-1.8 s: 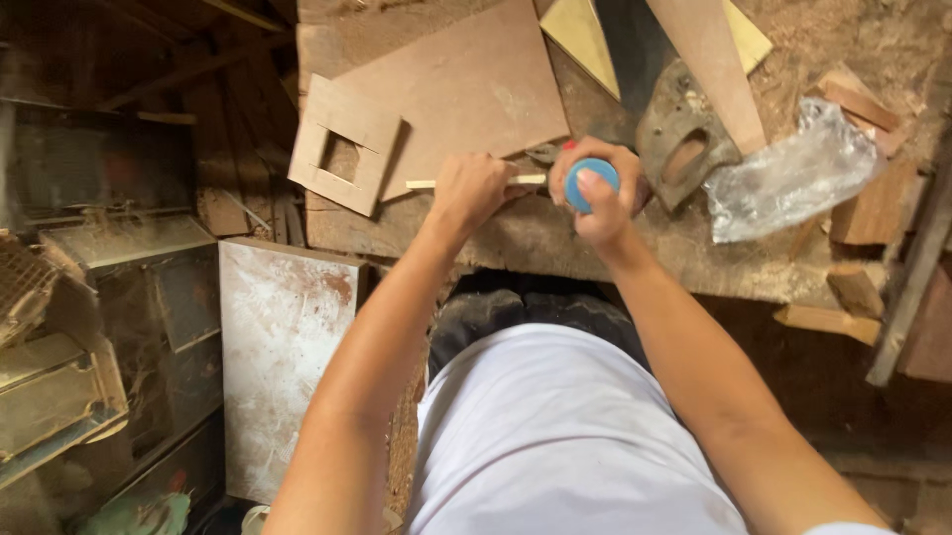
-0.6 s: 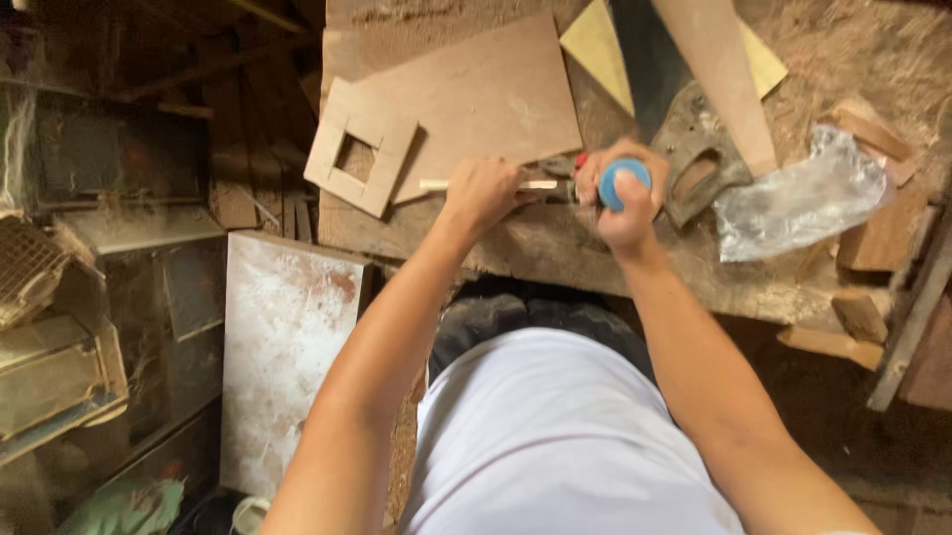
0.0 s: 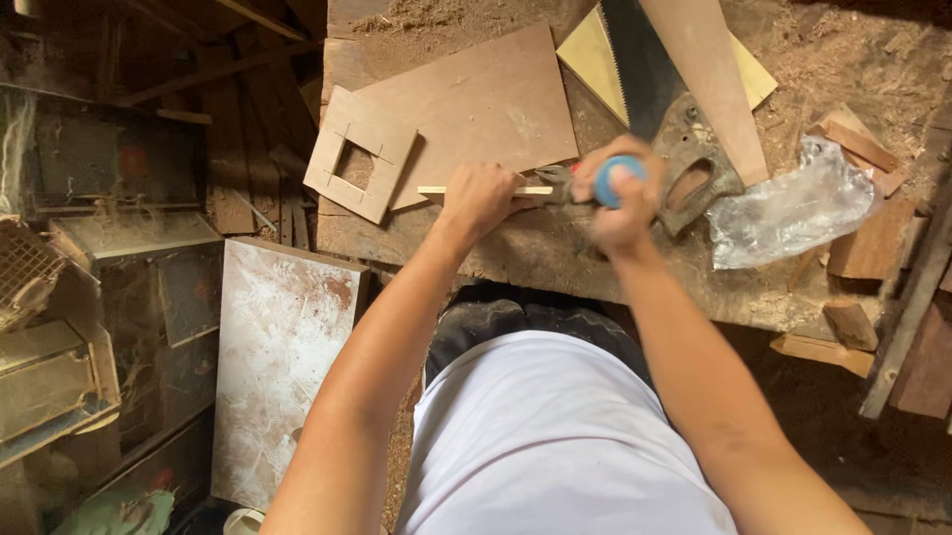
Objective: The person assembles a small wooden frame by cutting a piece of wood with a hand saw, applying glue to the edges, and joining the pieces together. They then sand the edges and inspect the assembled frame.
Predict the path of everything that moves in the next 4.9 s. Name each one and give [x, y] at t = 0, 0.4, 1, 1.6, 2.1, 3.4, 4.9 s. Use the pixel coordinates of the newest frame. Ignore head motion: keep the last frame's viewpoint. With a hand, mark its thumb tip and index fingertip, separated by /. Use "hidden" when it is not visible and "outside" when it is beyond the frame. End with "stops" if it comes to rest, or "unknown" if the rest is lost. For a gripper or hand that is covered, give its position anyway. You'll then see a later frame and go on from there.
plywood square with a square cutout: [485, 190] [483, 190] [482, 188] [484, 193] [482, 186] [491, 226] [522, 211]
metal file with blue-capped green handle: [611, 181] [596, 195] [594, 191] [630, 177] [593, 187] [641, 161] [641, 161]
dark reddish-brown sandpaper piece: [609, 250] [609, 250] [609, 250] [609, 250] [609, 250] [609, 250] [638, 211]
left hand: [533, 207]/[504, 195] [530, 209]/[509, 193] [528, 204]/[508, 193] [527, 207]/[503, 197] [528, 201]/[513, 185] [488, 189]/[481, 210] [570, 230]/[548, 179]
right hand: [618, 170]/[599, 178] [604, 190]/[588, 195] [601, 192]/[585, 197] [632, 173]/[610, 179] [595, 185]/[578, 192] [556, 198]/[544, 180] [633, 209]/[639, 197]

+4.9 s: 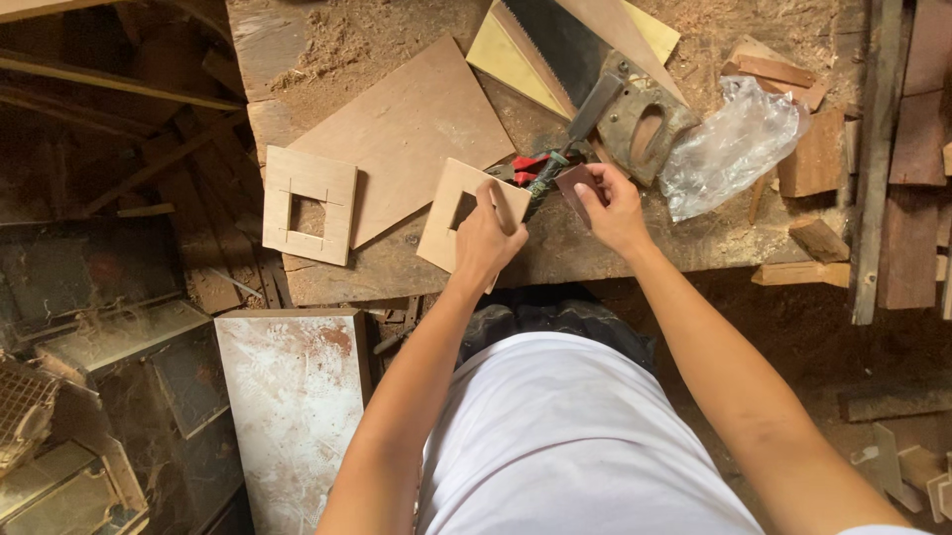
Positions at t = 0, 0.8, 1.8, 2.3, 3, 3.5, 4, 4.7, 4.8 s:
plywood square with a square cutout: [473, 220] [479, 226] [459, 214] [473, 228] [476, 224] [472, 227] [457, 229] [447, 227] [447, 214]
dark reddish-brown sandpaper piece: [579, 192] [537, 201] [532, 195] [527, 192] [526, 192] [528, 203] [513, 211] [507, 211] [504, 201]
left hand: [523, 226]/[489, 183] [527, 228]/[514, 207] [517, 224]/[508, 198] [510, 215]/[516, 195] [511, 223]/[518, 207] [501, 214]/[515, 200] [487, 220]/[499, 212] [478, 219]/[492, 208] [482, 216]/[488, 197]
right hand: [578, 190]/[580, 177] [537, 199]/[528, 200] [529, 186]/[520, 190] [525, 192]/[515, 193] [526, 194]/[516, 197] [530, 192]/[519, 194] [517, 198]/[506, 199] [507, 200]/[496, 206] [509, 196]/[499, 201]

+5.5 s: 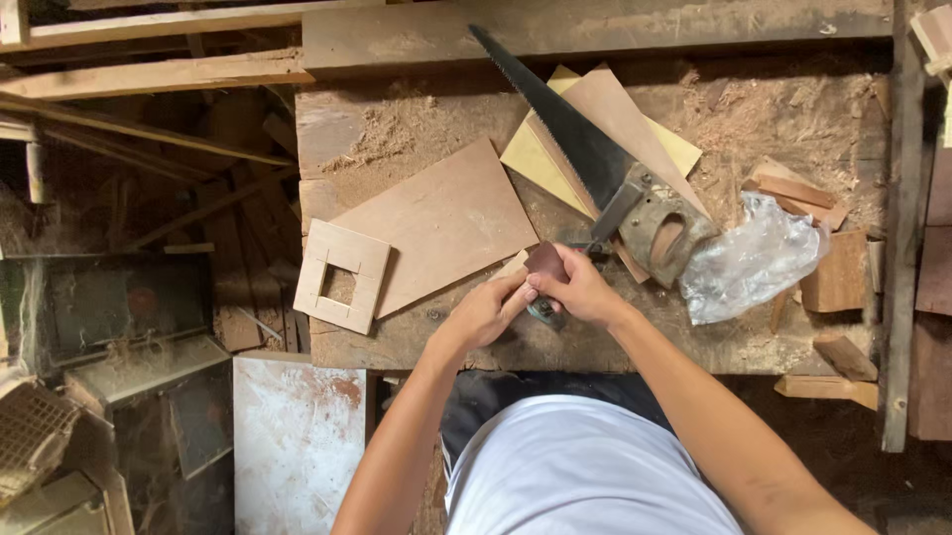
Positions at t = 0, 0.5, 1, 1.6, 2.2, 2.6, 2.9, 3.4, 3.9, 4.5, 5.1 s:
plywood square with a square cutout: [497, 287] [498, 285] [498, 281] [501, 272] [478, 258] [478, 259] [469, 255] [449, 238] [451, 263] [445, 276] [448, 270]
dark reddish-brown sandpaper piece: [544, 267] [551, 267] [556, 270] [555, 282] [572, 271] [574, 276] [568, 278] [533, 241] [531, 234] [515, 241] [513, 229]
left hand: [531, 290]/[537, 275] [531, 291]/[536, 265] [542, 299]/[535, 261] [533, 283]/[528, 244] [550, 299]/[540, 246] [544, 302]/[536, 250] [543, 286]/[490, 233] [492, 257]/[473, 224] [489, 250]/[470, 242] [482, 261]/[477, 248] [480, 254]/[476, 248]
right hand: [530, 274]/[531, 263] [537, 279]/[538, 266] [555, 270]/[548, 276] [556, 276]/[548, 270] [584, 247]/[554, 243] [562, 260]/[554, 264] [560, 261]/[554, 261] [515, 226]/[522, 225] [512, 220]/[518, 216] [507, 234]/[513, 231] [505, 233]/[506, 231]

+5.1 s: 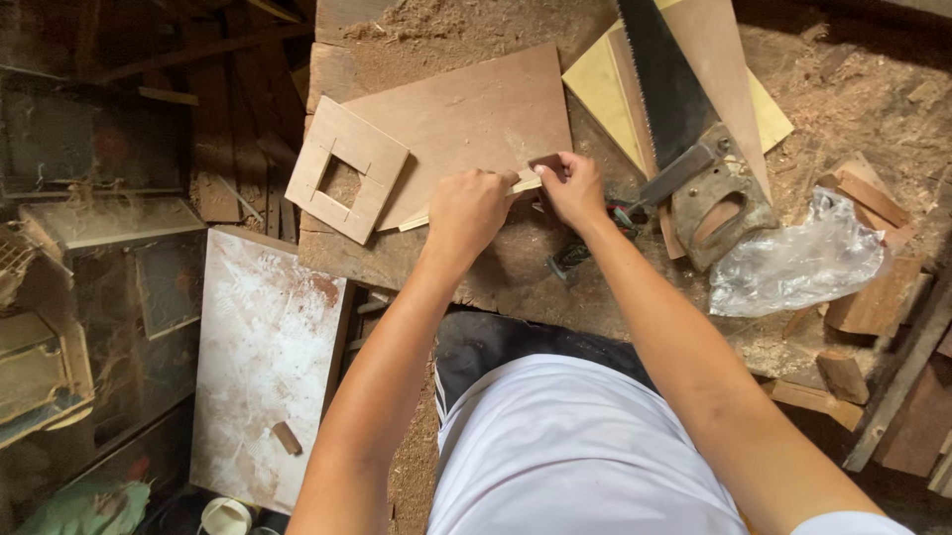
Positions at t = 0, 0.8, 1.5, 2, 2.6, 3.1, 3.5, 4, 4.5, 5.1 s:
plywood square with a square cutout: [470, 204] [469, 211] [470, 213] [472, 210] [477, 209] [471, 210] [449, 207] [518, 201] [512, 201] [503, 205]
dark reddish-brown sandpaper piece: [547, 172] [543, 185] [544, 176] [541, 171] [545, 179] [546, 183] [582, 176] [601, 187] [590, 190] [582, 182]
left hand: [511, 194]/[508, 187] [510, 199]/[508, 191] [506, 197]/[511, 193] [502, 197]/[505, 199] [505, 203]/[508, 201] [508, 194]/[495, 206] [503, 196]/[496, 187] [499, 204]/[502, 202] [491, 206]/[494, 206] [517, 230]/[502, 194]
right hand: [538, 174]/[539, 172] [536, 171]/[534, 171] [536, 165]/[537, 165] [537, 168]/[535, 165] [537, 174]/[533, 170] [534, 175]/[532, 169] [570, 158]/[569, 161] [605, 156]/[593, 157] [592, 162]/[583, 162] [568, 165]/[568, 160]

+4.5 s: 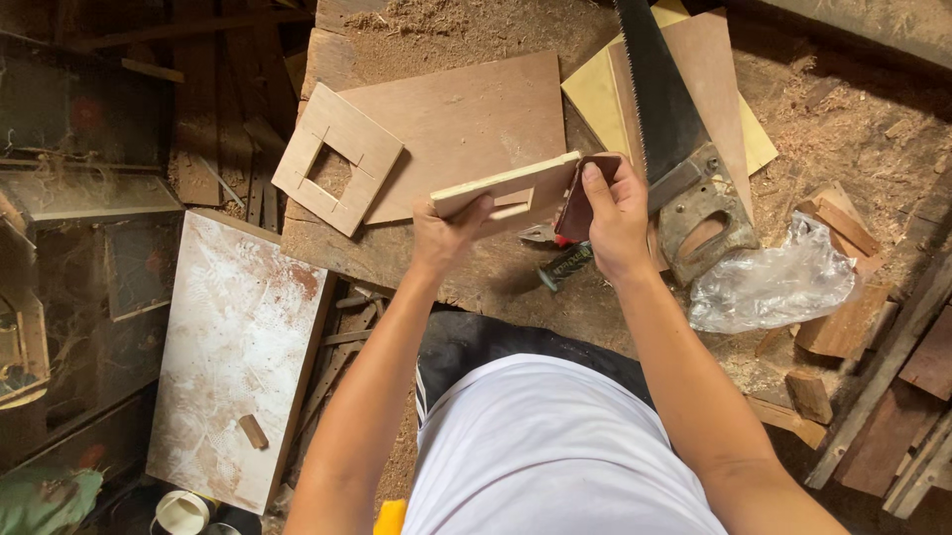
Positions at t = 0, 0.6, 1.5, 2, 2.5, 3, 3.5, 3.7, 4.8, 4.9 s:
dark reddish-brown sandpaper piece: [586, 193] [580, 184] [580, 194] [573, 179] [564, 185] [559, 194] [559, 195] [556, 196] [545, 199] [546, 197]
left hand: [486, 201]/[489, 202] [511, 227]/[498, 190] [515, 198]/[520, 178] [511, 209]/[526, 184] [516, 213]/[523, 189] [514, 217]/[521, 193] [547, 198]/[524, 189] [561, 193]/[530, 196] [552, 176]/[537, 179] [549, 174]/[536, 181]
right hand: [590, 165]/[581, 164] [567, 165]/[567, 161] [593, 151]/[581, 153] [563, 154]/[577, 158] [554, 168]/[567, 169] [551, 169]/[558, 166] [545, 187]/[545, 183] [535, 189]/[546, 188] [532, 208]/[575, 173] [537, 211]/[581, 182]

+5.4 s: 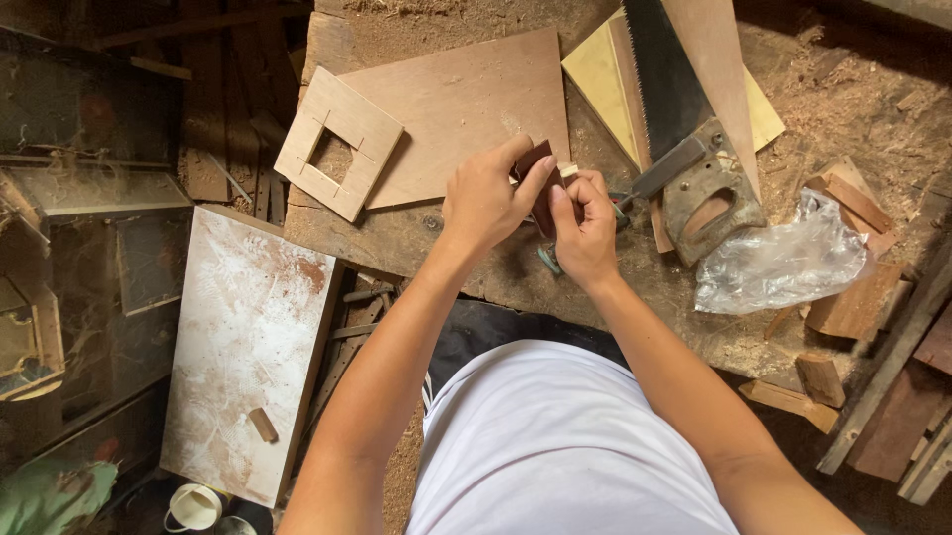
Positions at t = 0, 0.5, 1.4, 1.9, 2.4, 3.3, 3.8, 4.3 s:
plywood square with a square cutout: [516, 186] [515, 182] [517, 182] [518, 186] [525, 184] [537, 243] [541, 244] [528, 255]
dark reddish-brown sandpaper piece: [541, 183] [542, 184] [545, 194] [535, 183] [532, 188] [546, 201] [543, 205] [541, 222]
left hand: [552, 160]/[532, 162] [552, 155]/[528, 163] [549, 159]/[523, 169] [541, 147]/[515, 161] [527, 142]/[507, 165] [536, 211]/[549, 164] [528, 215]/[533, 179] [529, 226]/[521, 214]
right hand: [554, 187]/[562, 210] [558, 185]/[566, 208] [560, 192]/[574, 216] [546, 193]/[571, 192] [536, 196]/[552, 176] [558, 213]/[567, 198] [554, 220]/[563, 205] [547, 236]/[556, 221]

